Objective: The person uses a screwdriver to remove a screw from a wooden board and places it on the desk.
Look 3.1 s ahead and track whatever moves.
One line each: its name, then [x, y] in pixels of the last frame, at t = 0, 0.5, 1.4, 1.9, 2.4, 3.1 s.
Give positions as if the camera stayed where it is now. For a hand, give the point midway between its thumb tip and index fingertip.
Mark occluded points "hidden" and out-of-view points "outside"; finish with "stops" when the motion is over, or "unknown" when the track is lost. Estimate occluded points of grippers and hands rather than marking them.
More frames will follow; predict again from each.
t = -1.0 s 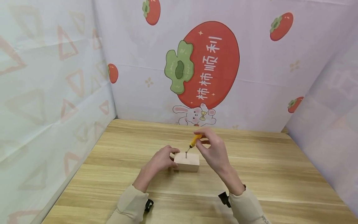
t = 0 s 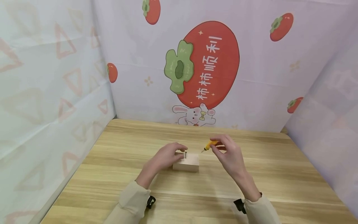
yellow-handled screwdriver: [209, 146] [219, 152] [225, 166] [224, 170] [222, 172] [222, 173]
left hand: [186, 153] [189, 155] [185, 151] [185, 152] [181, 156] [171, 172]
right hand: [211, 145] [219, 153] [224, 172] [223, 181] [224, 185] [224, 187]

